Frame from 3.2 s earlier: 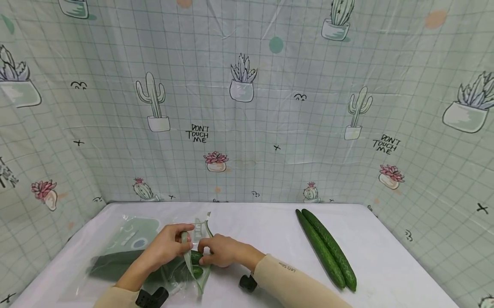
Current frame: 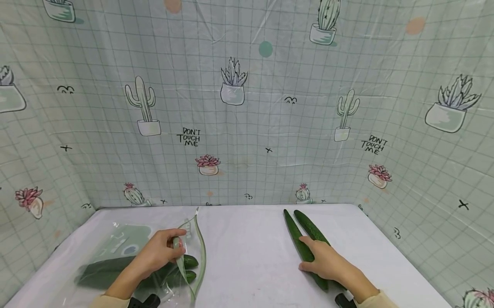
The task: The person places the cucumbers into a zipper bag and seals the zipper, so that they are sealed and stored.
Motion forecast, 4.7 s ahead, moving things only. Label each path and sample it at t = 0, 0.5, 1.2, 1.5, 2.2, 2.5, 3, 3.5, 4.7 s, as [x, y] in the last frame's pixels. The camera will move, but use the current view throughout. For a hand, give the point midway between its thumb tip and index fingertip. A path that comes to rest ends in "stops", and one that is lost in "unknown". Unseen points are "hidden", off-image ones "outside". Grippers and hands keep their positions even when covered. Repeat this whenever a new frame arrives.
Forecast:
green cucumber: [304, 250] [299, 243] [281, 238] [267, 246] [230, 251] [214, 250] [198, 247] [191, 249] [202, 249]
right hand: [300, 249] [300, 244] [291, 242] [286, 251] [252, 253] [237, 251] [224, 246] [216, 248] [236, 248]

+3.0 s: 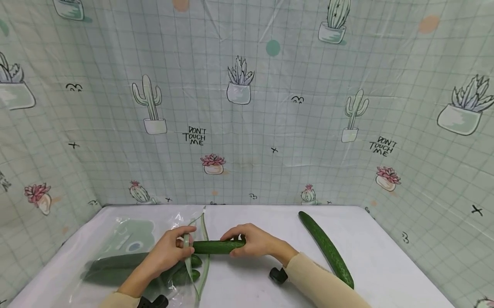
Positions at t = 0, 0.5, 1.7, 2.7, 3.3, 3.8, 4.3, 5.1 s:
green cucumber: [202, 247] [196, 249] [206, 249] [181, 244] [166, 244] [159, 246] [157, 247] [148, 247]
right hand: [228, 247] [221, 247] [240, 248] [216, 241] [202, 241] [201, 246] [203, 245] [198, 246]

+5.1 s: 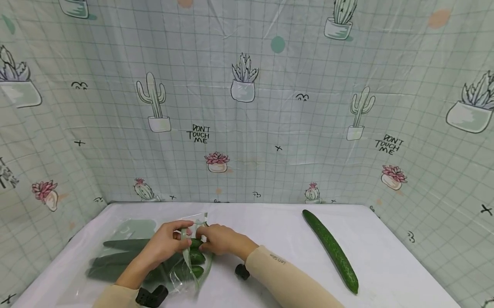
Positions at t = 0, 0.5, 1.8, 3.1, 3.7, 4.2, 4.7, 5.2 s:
green cucumber: [334, 248] [334, 248] [334, 248] [336, 254] [326, 254] [300, 249] [259, 246] [228, 241]
right hand: [202, 244] [223, 236] [329, 241] [332, 250] [325, 251] [304, 250] [273, 251] [247, 245]

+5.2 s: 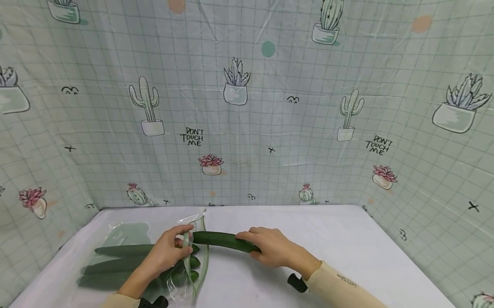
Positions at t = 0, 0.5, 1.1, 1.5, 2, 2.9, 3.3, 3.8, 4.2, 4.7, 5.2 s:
green cucumber: [226, 240] [212, 236] [195, 236] [189, 236] [188, 237] [190, 237] [172, 236] [169, 236] [170, 236] [166, 234] [155, 234]
right hand: [245, 244] [228, 238] [214, 236] [209, 238] [216, 239] [221, 237] [206, 236] [207, 239] [213, 241] [208, 235] [198, 235]

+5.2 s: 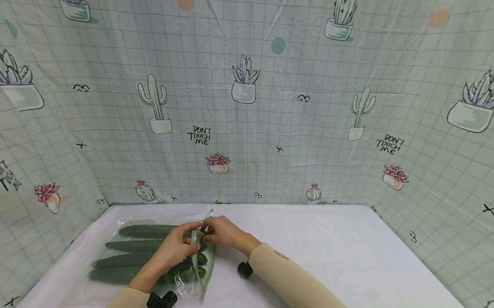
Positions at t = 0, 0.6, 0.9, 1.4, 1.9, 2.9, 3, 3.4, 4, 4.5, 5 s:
left hand: [204, 232] [204, 234] [205, 234] [206, 235] [203, 223] [211, 208] [211, 208] stops
right hand: [206, 233] [209, 235] [215, 234] [219, 225] [215, 214] [215, 216] [216, 216] [215, 216] [214, 216] [215, 221] [216, 230]

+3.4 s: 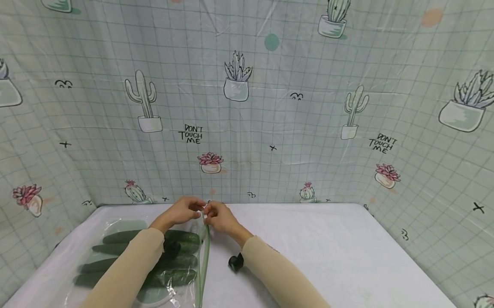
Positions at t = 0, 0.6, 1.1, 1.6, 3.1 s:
right hand: [208, 216] [206, 217] [208, 222] [208, 232] [203, 285]

